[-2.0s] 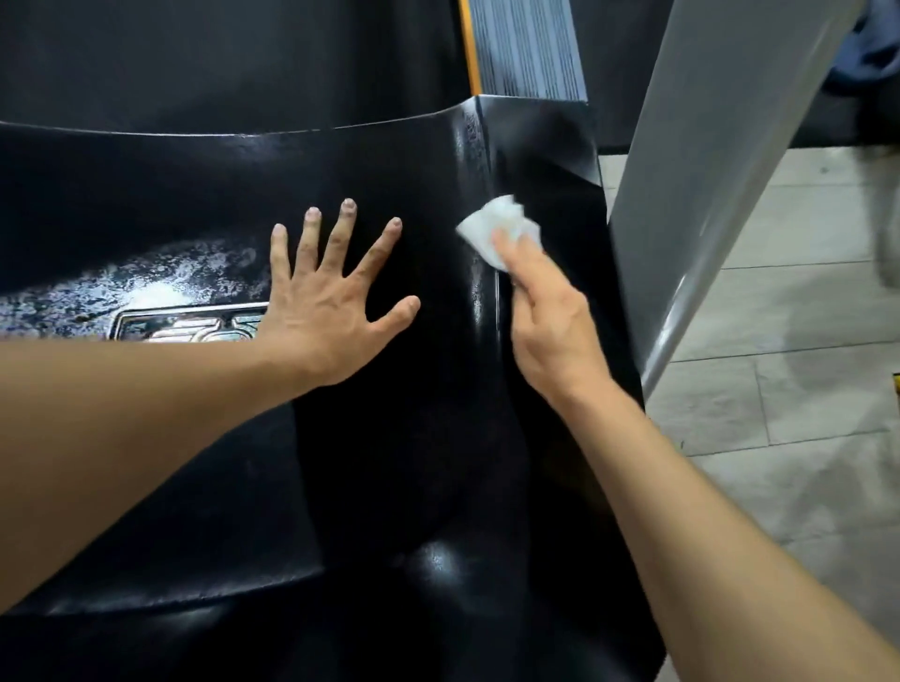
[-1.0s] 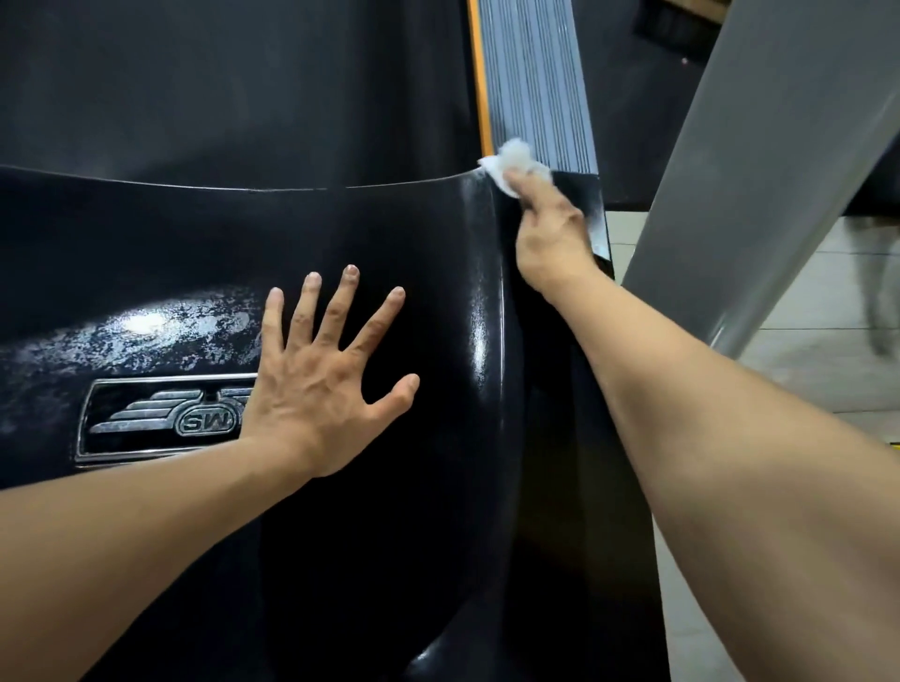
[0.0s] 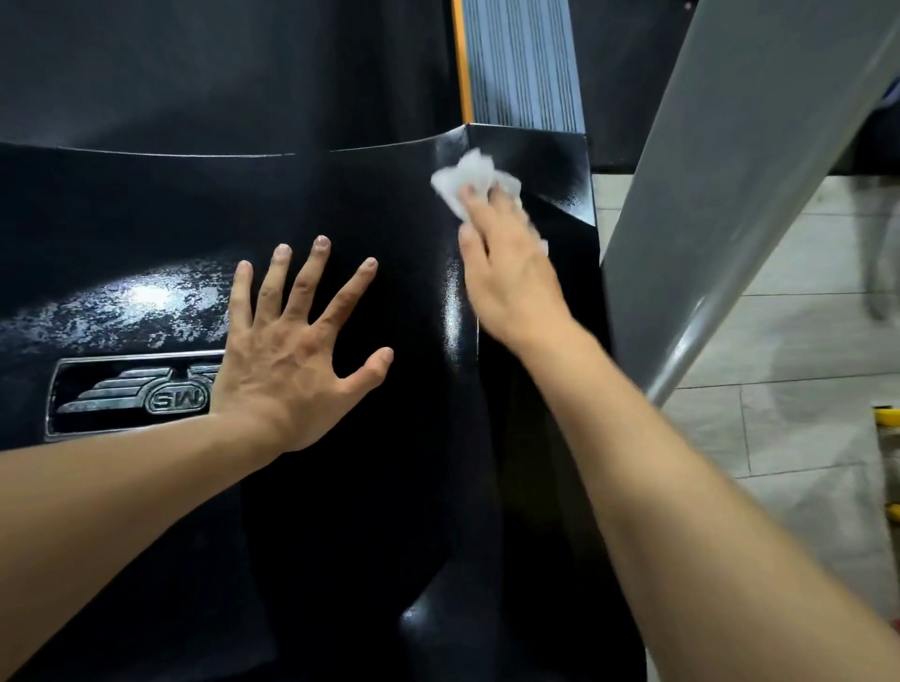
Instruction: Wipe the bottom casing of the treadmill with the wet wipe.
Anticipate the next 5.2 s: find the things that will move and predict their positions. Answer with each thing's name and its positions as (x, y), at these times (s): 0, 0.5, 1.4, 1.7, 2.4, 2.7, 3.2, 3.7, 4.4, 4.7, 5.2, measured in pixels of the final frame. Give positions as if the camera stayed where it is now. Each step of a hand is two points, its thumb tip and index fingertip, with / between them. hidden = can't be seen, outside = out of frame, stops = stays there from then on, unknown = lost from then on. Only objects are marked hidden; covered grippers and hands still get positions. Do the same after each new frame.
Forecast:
white wet wipe: (475, 184) (508, 209) (624, 490) (420, 573) outside (338, 522) (351, 446) (77, 595) outside outside outside
left hand: (388, 346)/(365, 258) (387, 349)/(364, 259) (366, 620)/(390, 521) (343, 634)/(382, 530) outside/(286, 663) outside/(51, 645) outside outside outside outside unknown
right hand: (468, 227)/(464, 189) (500, 248)/(493, 205) (600, 536)/(613, 482) (392, 668)/(404, 568) outside/(520, 680) (298, 621)/(326, 528) (350, 531)/(355, 454) outside/(90, 611) outside outside outside

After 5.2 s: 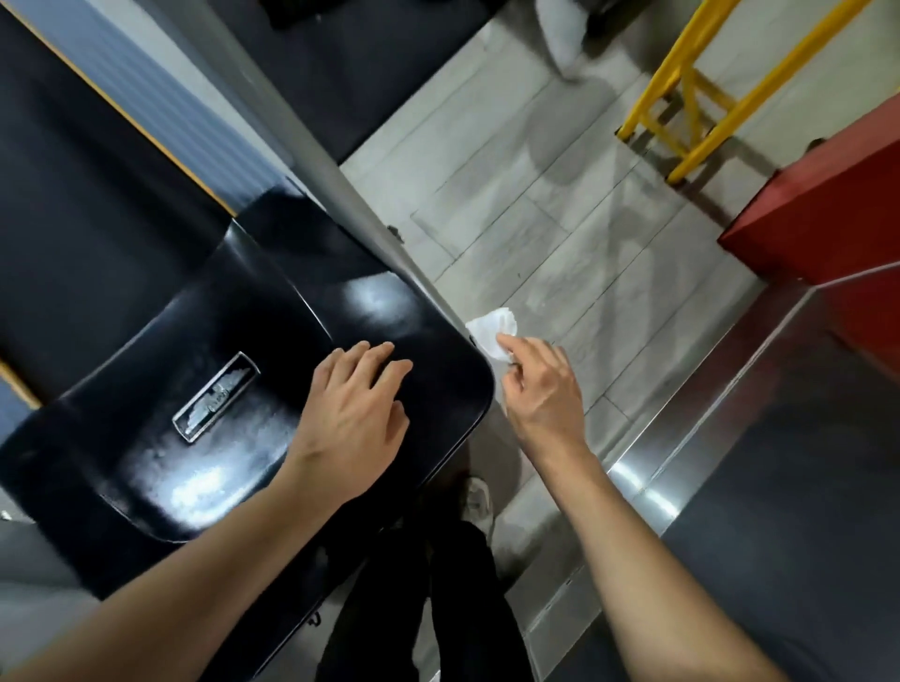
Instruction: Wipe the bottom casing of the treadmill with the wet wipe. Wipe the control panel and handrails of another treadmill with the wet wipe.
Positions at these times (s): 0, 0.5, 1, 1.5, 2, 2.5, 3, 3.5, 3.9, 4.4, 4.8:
white wet wipe: (494, 333) outside hidden hidden hidden hidden hidden hidden hidden hidden hidden
left hand: (392, 405)/(398, 369) (445, 158)/(447, 89) unknown
right hand: (517, 370)/(503, 339) (681, 105)/outside unknown

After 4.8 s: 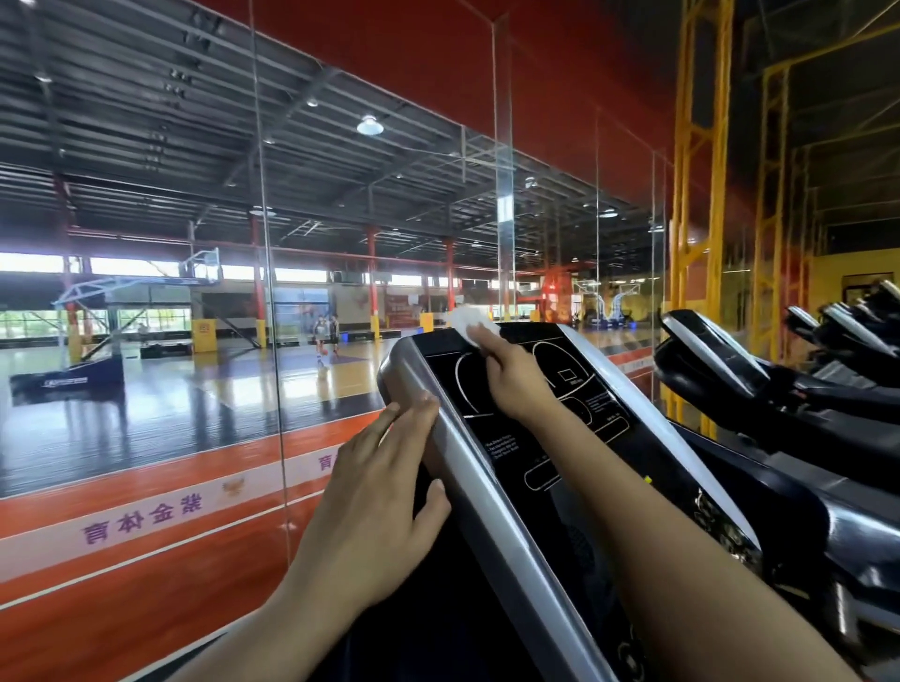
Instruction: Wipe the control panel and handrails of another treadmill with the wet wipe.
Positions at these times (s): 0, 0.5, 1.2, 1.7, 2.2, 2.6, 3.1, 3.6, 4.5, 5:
white wet wipe: (468, 322) (519, 330) (534, 326) (467, 354) (483, 397) (484, 419) (502, 443) (526, 474) (619, 486) (575, 524)
left hand: (440, 482)/(436, 401) (430, 487)/(429, 409) (431, 487)/(430, 407) (428, 487)/(430, 413) (432, 487)/(431, 421) (463, 512)/(476, 452) (459, 513)/(474, 448) (449, 512)/(476, 453) (450, 521)/(472, 453) (451, 524)/(483, 476)
right hand: (494, 363)/(471, 336) (528, 360)/(513, 334) (546, 355)/(531, 330) (505, 393)/(473, 361) (524, 438)/(490, 401) (523, 473)/(484, 429) (542, 499)/(501, 455) (566, 533)/(528, 481) (630, 537)/(622, 525) (618, 593)/(574, 540)

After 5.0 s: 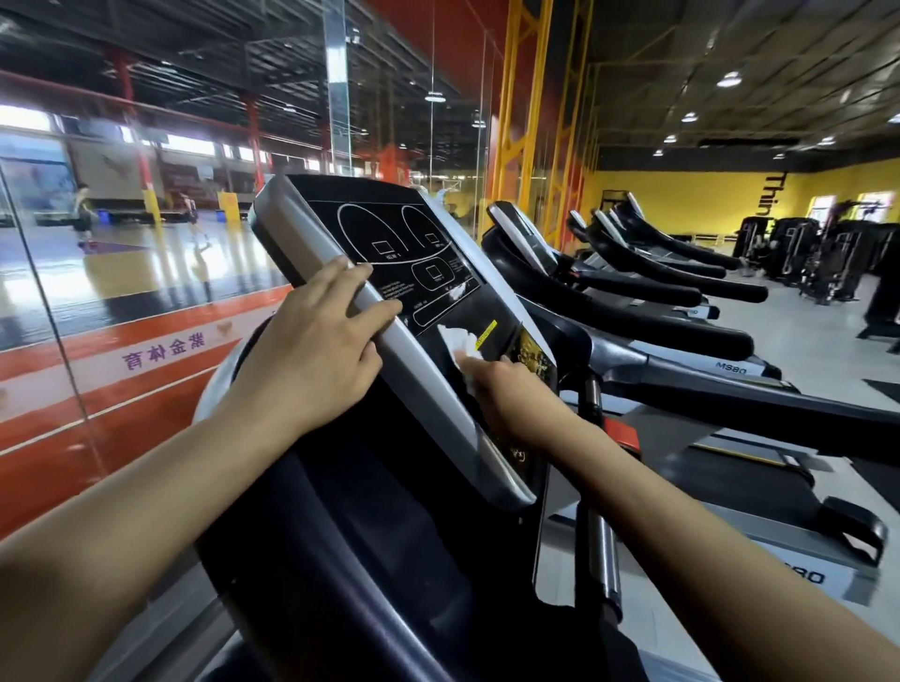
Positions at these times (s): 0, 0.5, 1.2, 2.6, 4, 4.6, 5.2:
white wet wipe: (458, 343) (498, 307) (454, 351) (445, 350) (500, 398) (502, 422) (512, 447)
left hand: (359, 351)/(386, 308) (397, 378)/(397, 297) (390, 383)/(389, 294) (361, 383)/(358, 304) (486, 450)/(461, 414) (490, 457)/(472, 419) (444, 439)/(441, 372)
right hand: (491, 383)/(456, 357) (511, 335)/(498, 318) (467, 396)/(442, 361) (468, 388)/(435, 356) (529, 450)/(488, 411) (518, 473)/(489, 440) (537, 491)/(513, 457)

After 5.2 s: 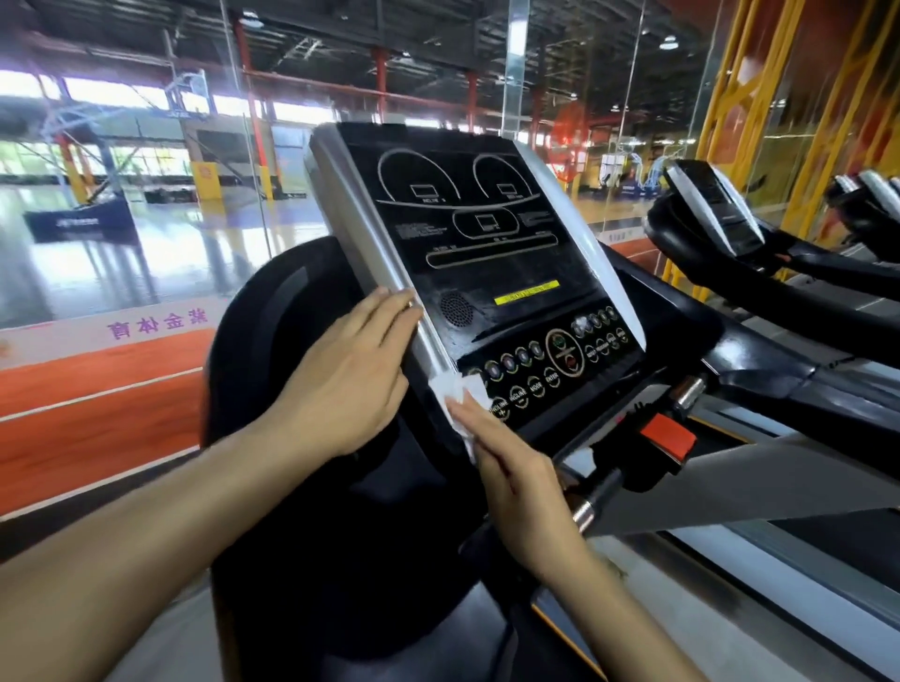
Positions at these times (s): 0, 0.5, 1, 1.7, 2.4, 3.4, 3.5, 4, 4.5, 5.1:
white wet wipe: (460, 395) (444, 384) (329, 181) (402, 334) (320, 173) (445, 373) (455, 309) (457, 284) (575, 384) (589, 347)
left hand: (392, 369)/(409, 308) (354, 322)/(361, 286) (296, 288)/(303, 266) (297, 292)/(306, 288) (296, 293)/(308, 288) (398, 359)/(411, 309) (394, 363)/(412, 311) (391, 369)/(410, 314) (417, 389)/(428, 358) (465, 427)/(480, 399)
right hand: (479, 447)/(453, 403) (441, 427)/(444, 373) (335, 207)/(342, 188) (404, 368)/(408, 311) (337, 204)/(341, 171) (468, 402)/(451, 364) (482, 333)/(461, 303) (473, 326)/(454, 287) (584, 415)/(569, 393) (582, 375)/(580, 364)

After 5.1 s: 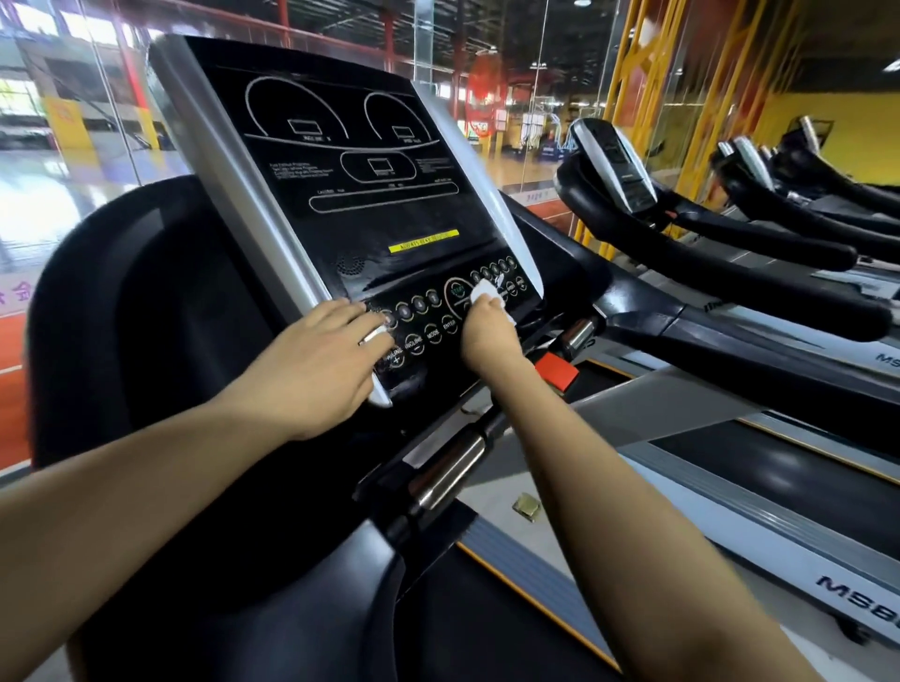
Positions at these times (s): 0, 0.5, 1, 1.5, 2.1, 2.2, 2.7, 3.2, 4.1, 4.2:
white wet wipe: (485, 294) (455, 341) (516, 363) (490, 402) (500, 384) (484, 405) (475, 422) (453, 423) (489, 429) (460, 466)
left hand: (357, 376)/(372, 347) (359, 380)/(371, 349) (368, 386)/(370, 362) (374, 376)/(382, 353) (381, 378)/(392, 346) (382, 379)/(392, 347) stops
right hand: (479, 321)/(479, 311) (477, 385)/(454, 363) (519, 395)/(504, 375) (520, 445)/(485, 407) (527, 415)/(512, 390) (510, 423)/(490, 406) (513, 445)/(483, 424) (487, 448)/(466, 423) (499, 474)/(495, 436) (468, 515)/(466, 471)

